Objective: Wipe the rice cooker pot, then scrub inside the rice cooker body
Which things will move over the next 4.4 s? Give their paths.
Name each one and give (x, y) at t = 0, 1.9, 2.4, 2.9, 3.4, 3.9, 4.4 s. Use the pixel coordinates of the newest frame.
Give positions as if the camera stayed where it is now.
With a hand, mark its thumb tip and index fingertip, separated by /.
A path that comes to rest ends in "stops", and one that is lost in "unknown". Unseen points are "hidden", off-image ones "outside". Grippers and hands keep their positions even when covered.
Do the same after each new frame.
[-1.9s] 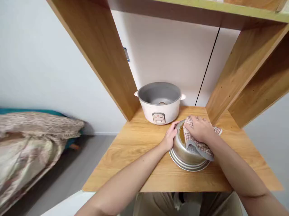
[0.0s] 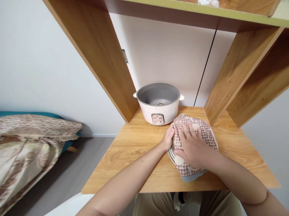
metal inner pot: (185, 150) (190, 141) (193, 142) (221, 143) (247, 137) (244, 142) (241, 142)
checkered cloth: (193, 146) (223, 171) (222, 166) (250, 172) outside (283, 185) (275, 182)
white rice cooker body: (158, 104) (158, 104) (158, 104) (158, 104) (161, 105) (161, 106) (170, 120)
left hand: (173, 127)/(178, 120) (177, 126)/(178, 123) (176, 127)/(176, 123) (199, 130)/(199, 127) (167, 111)/(159, 101) (165, 108)/(161, 104) (178, 130)/(171, 125)
right hand: (174, 150)/(177, 129) (220, 142)/(216, 147) (218, 140)/(213, 143) unknown

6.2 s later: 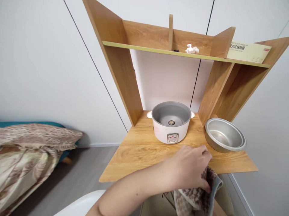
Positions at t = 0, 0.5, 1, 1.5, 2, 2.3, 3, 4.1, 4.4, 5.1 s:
checkered cloth: (198, 195) (212, 165) (181, 131) (169, 133) (170, 134) (172, 136) stops
left hand: (213, 189)/(208, 166) (198, 143)/(199, 126) (164, 105)/(165, 105) (165, 109)/(168, 110) (176, 122)/(171, 124) (177, 132)/(168, 128) (177, 130)/(166, 128) (176, 130)/(166, 127) stops

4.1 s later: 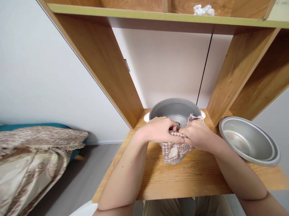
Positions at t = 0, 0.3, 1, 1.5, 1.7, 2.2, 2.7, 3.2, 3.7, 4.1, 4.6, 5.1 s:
left hand: (184, 142)/(170, 136) (182, 142)/(170, 138) (182, 141)/(170, 136) (183, 140)/(173, 137) (182, 141)/(169, 137) (182, 141)/(169, 137) (182, 140)/(170, 137) (183, 140)/(170, 137) (178, 139)/(169, 136) (182, 141)/(169, 136) stops
right hand: (176, 138)/(185, 139) (180, 136)/(179, 130) (177, 137)/(177, 138) (179, 135)/(182, 139) (175, 137)/(176, 137) (178, 136)/(177, 137) (182, 136)/(182, 138) (180, 135)/(184, 141) (166, 145)/(179, 136) (177, 139)/(181, 138) (169, 142)/(180, 136) (166, 146)/(180, 136)

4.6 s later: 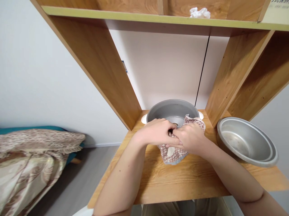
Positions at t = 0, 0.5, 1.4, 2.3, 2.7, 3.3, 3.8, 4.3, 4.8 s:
right hand: (167, 144)/(178, 138) (164, 148)/(178, 138) (164, 146)/(177, 138) (166, 143)/(178, 138) (169, 143)/(179, 137) (170, 144)/(180, 137) (170, 144)/(180, 137) (170, 142)/(179, 138) (173, 139)/(178, 139)

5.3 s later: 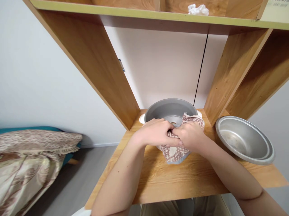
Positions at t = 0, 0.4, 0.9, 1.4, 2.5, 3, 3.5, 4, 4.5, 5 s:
checkered cloth: (179, 148) (184, 146) (181, 146) (183, 145) stops
left hand: (180, 144)/(167, 140) (182, 144)/(168, 140) (183, 147)/(167, 142) (175, 152)/(169, 144) (176, 152)/(169, 143) (177, 152)/(170, 144) (176, 152)/(168, 143) (178, 151)/(170, 143) stops
right hand: (170, 140)/(177, 138) (172, 143)/(184, 138) (171, 143)/(180, 137) (168, 147)/(180, 136) (173, 147)/(185, 136) (167, 146)/(181, 136) (172, 146)/(185, 136) (173, 147)/(185, 135) (168, 148)/(182, 136) (172, 147)/(183, 135)

